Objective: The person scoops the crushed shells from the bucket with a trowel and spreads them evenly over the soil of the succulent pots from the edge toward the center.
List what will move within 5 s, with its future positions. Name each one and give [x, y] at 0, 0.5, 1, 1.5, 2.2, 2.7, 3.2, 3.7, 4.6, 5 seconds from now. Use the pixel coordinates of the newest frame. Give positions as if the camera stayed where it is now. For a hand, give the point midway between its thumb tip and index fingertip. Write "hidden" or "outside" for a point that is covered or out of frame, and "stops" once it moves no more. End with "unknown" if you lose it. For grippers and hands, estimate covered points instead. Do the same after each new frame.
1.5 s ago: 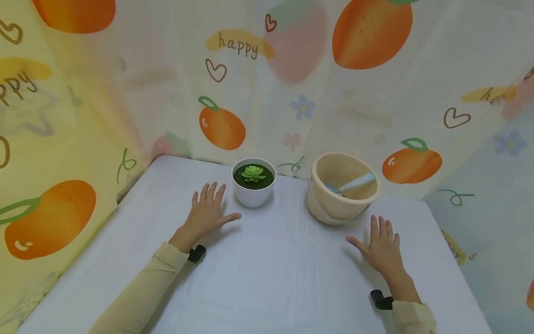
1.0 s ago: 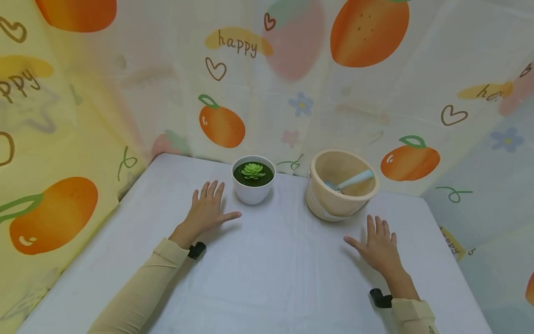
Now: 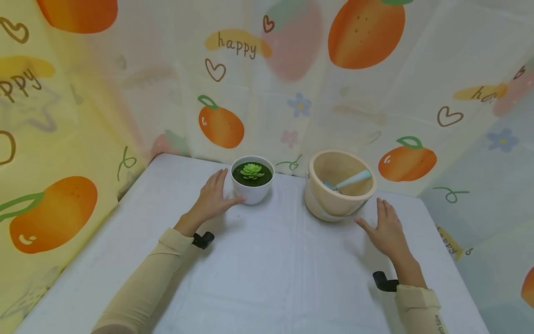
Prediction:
light blue trowel: [345, 183] [345, 183] [345, 183] [345, 183] [345, 183] [345, 183] [346, 181] [347, 181] [340, 175] [343, 172]
left hand: [231, 183] [236, 174] [254, 167] [273, 163] [295, 165] [306, 166] [312, 170] stops
right hand: [362, 208] [369, 197] [367, 185] [366, 178] [362, 172] [358, 172] [357, 175] [358, 174] [338, 165] [342, 163]

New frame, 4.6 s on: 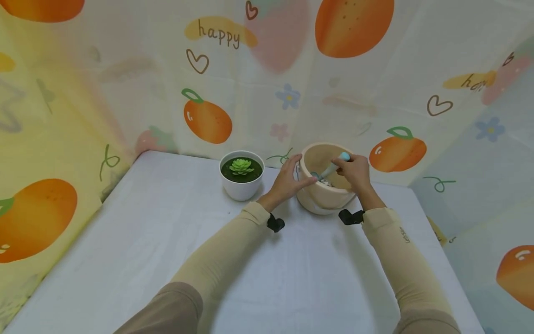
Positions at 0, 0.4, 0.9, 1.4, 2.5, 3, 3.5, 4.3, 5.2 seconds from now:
light blue trowel: [330, 169] [333, 166] [337, 168] [331, 167] [332, 168] [333, 168] [335, 166] [345, 161] [351, 161]
right hand: [329, 159] [332, 156] [333, 159] [328, 155] [331, 155] [333, 155] [340, 150] [359, 147] [371, 148]

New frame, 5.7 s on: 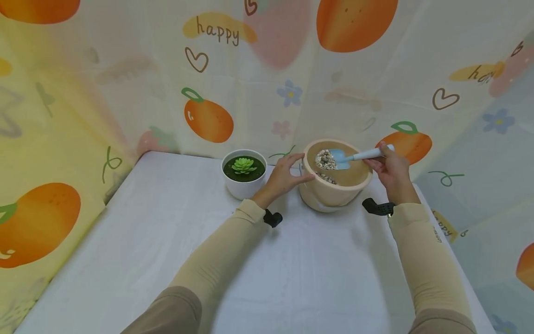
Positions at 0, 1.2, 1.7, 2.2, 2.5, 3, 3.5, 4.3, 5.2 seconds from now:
light blue trowel: [355, 157] [337, 148] [325, 145] [310, 146] [303, 146] [290, 147] [279, 148] [270, 153] [266, 151]
scoop of crushed shells: [325, 160] [307, 150] [295, 147] [280, 149] [273, 149] [261, 149] [250, 153] [245, 160] [240, 163]
left hand: [304, 165] [280, 154] [262, 152] [245, 152] [238, 154] [233, 159] [231, 165] stops
right hand: [374, 142] [358, 133] [346, 131] [329, 132] [322, 133] [308, 133] [297, 134] [286, 136] [279, 134]

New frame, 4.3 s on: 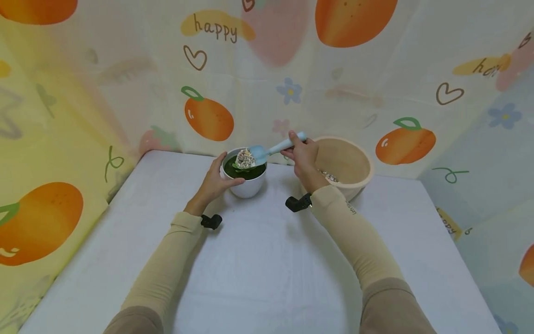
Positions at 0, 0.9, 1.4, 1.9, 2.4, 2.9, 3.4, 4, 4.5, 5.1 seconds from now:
light blue trowel: [270, 151] [266, 149] [261, 150] [257, 151] stops
scoop of crushed shells: [244, 159] [240, 162] [236, 161] [233, 162] stops
right hand: [286, 133] [279, 132] [274, 132] [267, 134] stops

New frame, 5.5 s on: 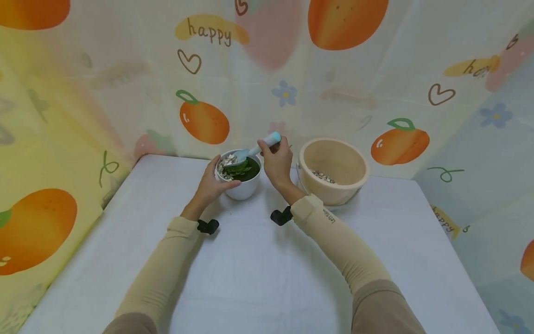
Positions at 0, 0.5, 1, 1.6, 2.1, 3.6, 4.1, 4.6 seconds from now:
light blue trowel: [252, 151] [251, 152] [249, 150] [248, 150] [249, 150] [245, 147] [244, 148] [248, 141]
right hand: [258, 140] [256, 142] [253, 140] [252, 139] [252, 139] [246, 137] [243, 138] [250, 131]

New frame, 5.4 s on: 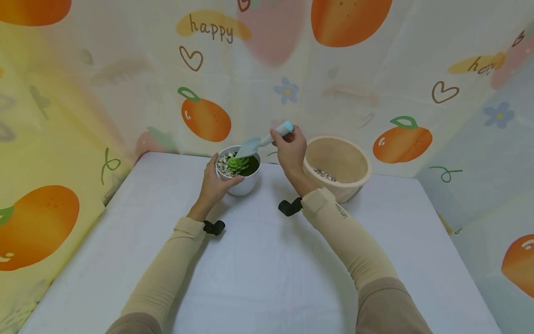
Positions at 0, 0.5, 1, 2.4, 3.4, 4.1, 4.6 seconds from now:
light blue trowel: [263, 142] [263, 144] [266, 144] [293, 138] [335, 134] [346, 141] [343, 157]
left hand: [226, 165] [226, 165] [225, 165] [232, 160] [266, 152] [286, 158] [298, 160]
right hand: [270, 129] [272, 132] [275, 132] [307, 124] [352, 120] [355, 126] [344, 142]

